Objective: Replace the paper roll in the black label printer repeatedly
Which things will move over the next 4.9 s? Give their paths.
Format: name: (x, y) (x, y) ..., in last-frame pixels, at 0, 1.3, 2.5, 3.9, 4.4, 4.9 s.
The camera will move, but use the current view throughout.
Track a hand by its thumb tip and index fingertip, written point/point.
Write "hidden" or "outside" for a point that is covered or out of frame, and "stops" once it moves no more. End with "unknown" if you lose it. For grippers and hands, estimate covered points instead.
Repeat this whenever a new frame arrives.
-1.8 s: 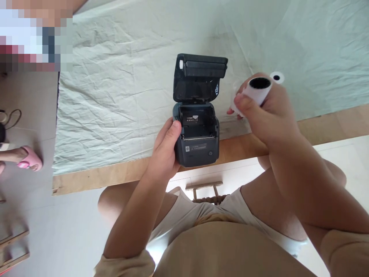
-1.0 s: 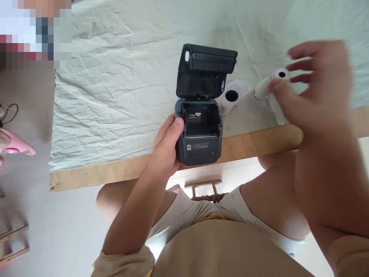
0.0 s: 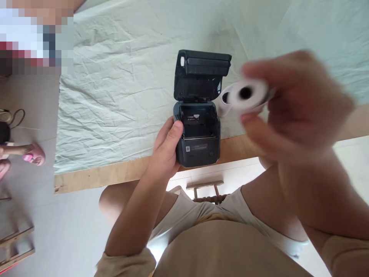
thicker paper roll with small core: hidden (197, 135) (201, 150) (201, 148) stops
left hand: (177, 115)/(189, 121) (203, 134)/(179, 103) (191, 125)/(187, 119) (189, 121)/(188, 118) (189, 122)/(189, 117) (169, 109)/(187, 121)

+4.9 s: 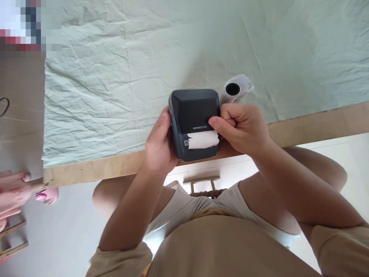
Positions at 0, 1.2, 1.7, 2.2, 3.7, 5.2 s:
thin paper roll with wide black core: (231, 92) (231, 92) (231, 92) (231, 92) (232, 94) (207, 107)
thicker paper roll with small core: (203, 139) (201, 121) (201, 122) (328, 44) (293, 74) (293, 74)
left hand: (168, 97)/(187, 112) (171, 103)/(184, 114) (174, 105)/(188, 108) (171, 107)/(183, 109) (170, 103)/(185, 108) (178, 105)/(189, 108)
right hand: (198, 121)/(238, 128) (221, 102)/(245, 113) (208, 120)/(198, 115) (325, 23)/(303, 43) (231, 107)/(225, 86) (202, 111)/(202, 109)

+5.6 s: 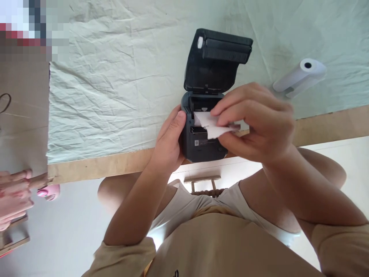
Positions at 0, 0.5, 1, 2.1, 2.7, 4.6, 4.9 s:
thin paper roll with wide black core: (209, 121) (207, 125) (214, 143) (206, 138) (207, 118) (239, 98) (239, 98)
left hand: (191, 105)/(196, 111) (213, 131)/(194, 110) (218, 131)/(197, 109) (177, 98)/(185, 114) (193, 104)/(201, 114) (190, 108)/(195, 111) (188, 107)/(196, 109)
right hand: (217, 122)/(217, 133) (237, 118)/(240, 94) (217, 120)/(211, 90) (216, 122)/(217, 100) (219, 116)/(215, 118) unknown

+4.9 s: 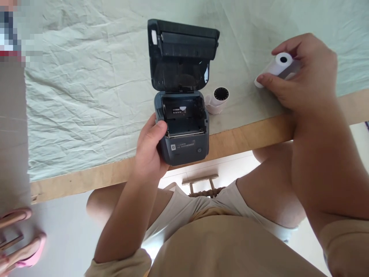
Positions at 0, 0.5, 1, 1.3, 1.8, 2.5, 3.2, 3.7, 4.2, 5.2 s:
thicker paper roll with small core: (275, 68) (293, 51) (177, 114) (175, 124) (176, 132) (187, 148) (185, 156) (190, 145) (189, 130) (291, 44)
left hand: (165, 114)/(178, 114) (161, 113)/(178, 112) (169, 115)/(175, 117) (169, 114)/(175, 118) (191, 130)/(177, 119) (192, 142)/(174, 118) (176, 121)/(180, 115) (152, 108)/(167, 121) (159, 108)/(169, 116) (160, 111)/(173, 119)
right hand: (249, 85)/(264, 56) (260, 78)/(271, 42) (191, 110)/(184, 117) (189, 119)/(187, 131) (193, 132)/(192, 143) unknown

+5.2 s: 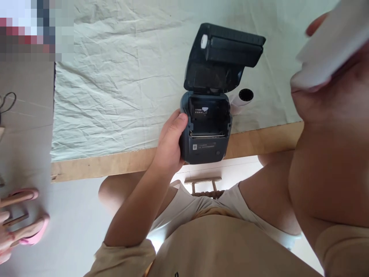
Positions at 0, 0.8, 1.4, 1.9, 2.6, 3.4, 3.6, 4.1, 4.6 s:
thin paper roll with wide black core: (242, 99) (242, 99) (244, 108) (249, 111) (239, 115) (257, 107) (254, 103) (248, 113) (239, 107)
thicker paper roll with small core: (332, 46) (271, 82) (283, 76) stops
left hand: (186, 104)/(194, 113) (184, 103)/(197, 117) (189, 102)/(196, 122) (188, 104)/(195, 121) (188, 103)/(194, 121) (191, 102)/(193, 122) (191, 106)/(193, 122) (189, 102)/(194, 122) (188, 101)/(195, 120)
right hand: outside/(299, 5) (256, 93)/(273, 59) (228, 114)/(230, 99) (224, 118)/(229, 107) (225, 128)/(224, 103) (234, 110)/(238, 97) (241, 110)/(242, 88) (228, 115)/(232, 117) (226, 120)/(227, 99)

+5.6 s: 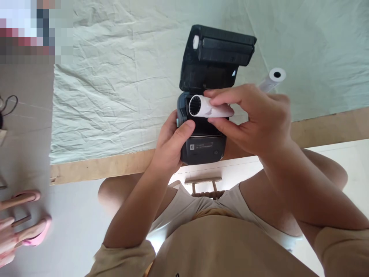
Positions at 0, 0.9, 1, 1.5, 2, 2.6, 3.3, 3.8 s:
thin paper roll with wide black core: (210, 107) (206, 128) (205, 128) (210, 147) (210, 147) (207, 143) (209, 125) (287, 78)
left hand: (196, 113)/(195, 116) (212, 132)/(192, 111) (212, 135)/(192, 111) (207, 126)/(192, 109) (186, 105)/(198, 107) (182, 98)/(189, 115) (193, 115)/(201, 121) (186, 109)/(195, 119)
right hand: (208, 112)/(207, 111) (239, 131)/(234, 118) (232, 116)/(241, 73) (214, 126)/(208, 92) (212, 125)/(211, 91) (216, 130)/(223, 101) (216, 126)/(203, 114) (257, 88)/(264, 72)

